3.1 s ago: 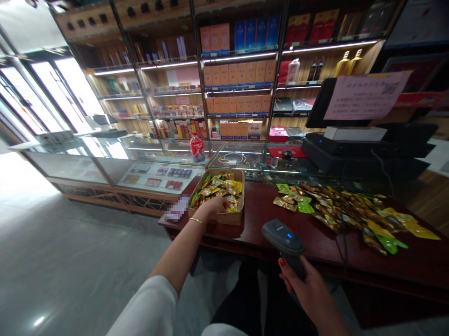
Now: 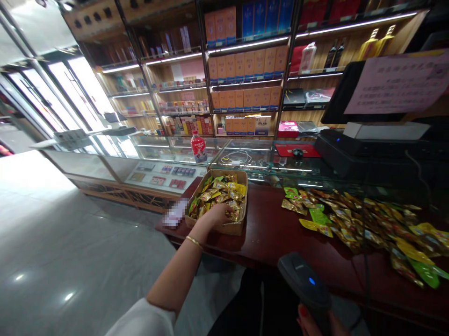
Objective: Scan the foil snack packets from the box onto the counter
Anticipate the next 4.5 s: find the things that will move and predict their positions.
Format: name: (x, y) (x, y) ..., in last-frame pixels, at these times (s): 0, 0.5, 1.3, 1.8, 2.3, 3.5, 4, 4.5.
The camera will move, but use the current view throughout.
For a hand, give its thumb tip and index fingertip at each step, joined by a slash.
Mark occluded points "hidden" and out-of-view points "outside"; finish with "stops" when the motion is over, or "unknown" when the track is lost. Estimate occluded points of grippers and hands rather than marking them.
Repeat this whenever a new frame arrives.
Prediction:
black handheld barcode scanner: hidden hidden (316, 289) (298, 287) (298, 283) hidden hidden (316, 273)
yellow foil snack packet: (316, 227) (316, 227) (316, 227) (316, 227) (316, 227) (334, 226) (346, 227) (342, 230)
gold foil snack packet: (232, 210) (232, 210) (271, 245) (259, 230) (258, 229) hidden (330, 227) (323, 225)
left hand: (226, 220)/(234, 213) (232, 214)/(232, 214) (269, 256)/(268, 229) (261, 232)/(263, 224) (263, 243)/(258, 220) (345, 241)/(326, 214) (343, 249)/(331, 205) (225, 220)/(227, 214)

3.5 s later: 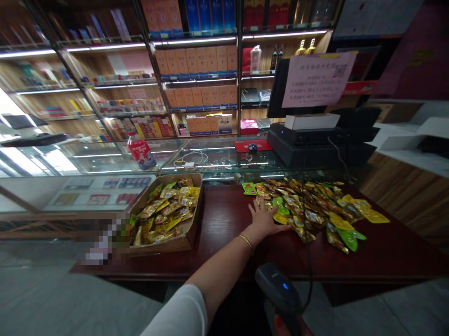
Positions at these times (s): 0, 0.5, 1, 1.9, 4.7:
black handheld barcode scanner: hidden hidden (265, 278) (252, 271) (264, 297)
gold foil snack packet: hidden (279, 221) (269, 222) (269, 222) hidden
gold foil snack packet: hidden hidden (172, 233) (217, 233) hidden
left hand: (293, 230)/(278, 206) (290, 241)/(279, 198) (172, 239)/(177, 231) (218, 231)/(216, 224) (216, 245)/(222, 241)

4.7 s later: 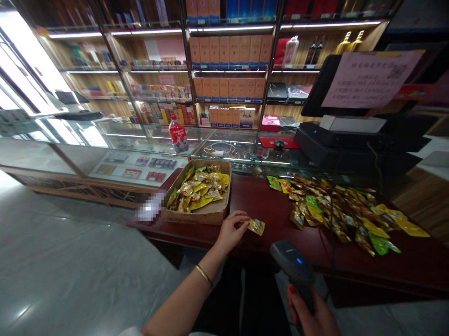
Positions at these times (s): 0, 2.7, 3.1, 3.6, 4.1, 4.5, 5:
black handheld barcode scanner: (295, 266) (285, 253) (290, 253) (286, 255) (289, 252) (290, 252) (286, 247)
gold and red foil snack packet: hidden (232, 192) (252, 225) (245, 213) (246, 217) (250, 217) (251, 219)
left hand: (246, 222)/(251, 220) (219, 199)/(224, 192) (248, 223)/(249, 216) (242, 213)/(243, 206) (248, 223)/(247, 214) (248, 226)/(249, 216) (246, 228)/(251, 219)
right hand: (291, 284)/(290, 302) (282, 272)/(282, 283) (285, 270)/(287, 284) (282, 270)/(283, 281) (286, 268)/(279, 274) (288, 266)/(278, 264) (283, 260)/(276, 265)

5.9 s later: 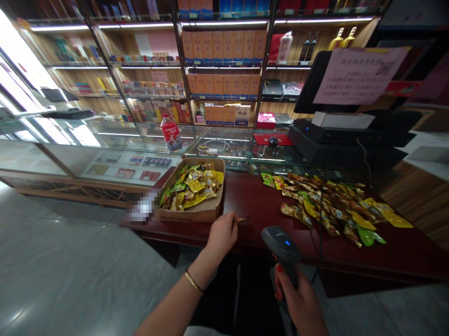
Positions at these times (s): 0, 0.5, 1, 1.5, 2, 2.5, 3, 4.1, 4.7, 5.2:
black handheld barcode scanner: (282, 249) (277, 250) (264, 248) (261, 246) (260, 247) (258, 247) (258, 247) (290, 257) (280, 256) (279, 254)
gold and red foil snack packet: (240, 220) (245, 218) (241, 221) (241, 223) (239, 227) (239, 224) (238, 223) (258, 216) (250, 220) (248, 212)
left hand: (236, 223)/(241, 218) (241, 224)/(244, 214) (238, 228)/(241, 211) (240, 229)/(244, 215) (238, 224)/(239, 211) (238, 226)/(238, 209) (238, 225)/(243, 217) (254, 219)/(265, 207) (253, 219)/(253, 207) (252, 218)/(253, 207)
right hand: (278, 265)/(275, 273) (272, 269)/(272, 277) (260, 266)/(260, 263) (256, 263)/(258, 256) (257, 263)/(256, 264) (254, 263)/(255, 264) (254, 265)/(256, 263) (285, 273)/(287, 283) (274, 273)/(277, 269) (273, 271)/(274, 272)

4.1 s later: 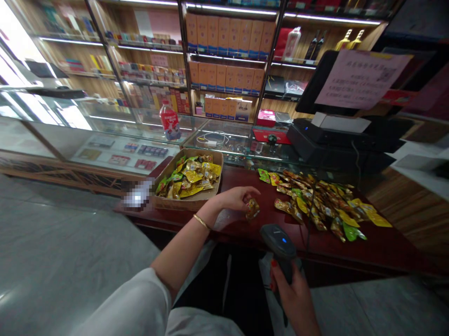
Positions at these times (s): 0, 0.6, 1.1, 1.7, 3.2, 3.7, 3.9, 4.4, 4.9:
black handheld barcode scanner: (279, 246) (270, 246) (269, 243) (266, 242) (290, 247) (282, 247) (278, 247) (268, 247) (265, 248)
gold and red foil snack packet: (252, 208) (243, 212) (242, 204) (243, 201) (301, 190) hidden hidden hidden hidden
yellow foil snack packet: hidden hidden hidden hidden hidden hidden (192, 177) (242, 215) (239, 221)
left hand: (248, 211)/(260, 200) (247, 211)/(247, 200) (246, 211)/(247, 200) (246, 213)/(248, 195) (302, 199)/(302, 185) (191, 175)/(201, 172) (186, 179)/(197, 178) (231, 216)/(243, 213) (241, 222)/(241, 205)
right hand: (274, 260)/(274, 270) (263, 260)/(266, 257) (262, 259)/(263, 260) (259, 254)/(260, 251) (285, 257)/(281, 262) unknown

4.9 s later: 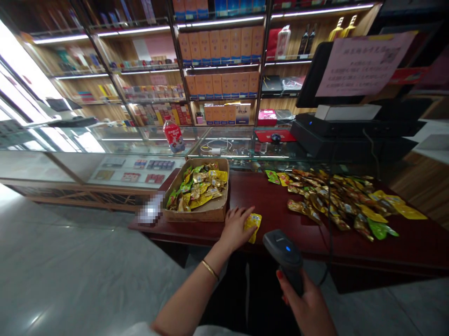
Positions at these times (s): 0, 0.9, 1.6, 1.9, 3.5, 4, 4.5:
black handheld barcode scanner: (284, 255) (272, 247) (266, 245) (265, 243) hidden hidden hidden
yellow foil snack packet: (253, 227) (243, 226) (241, 226) (241, 226) hidden hidden hidden
gold foil snack packet: hidden hidden hidden hidden hidden (200, 185) (247, 212)
left hand: (256, 229)/(253, 210) (241, 217)/(244, 217) (240, 226)/(242, 206) (243, 225)/(243, 206) (195, 202)/(192, 192) (201, 195)/(200, 173) (251, 214)/(251, 201)
right hand: (279, 272)/(280, 271) (267, 264)/(268, 262) (262, 259)/(262, 257) (261, 258)/(261, 253) unknown

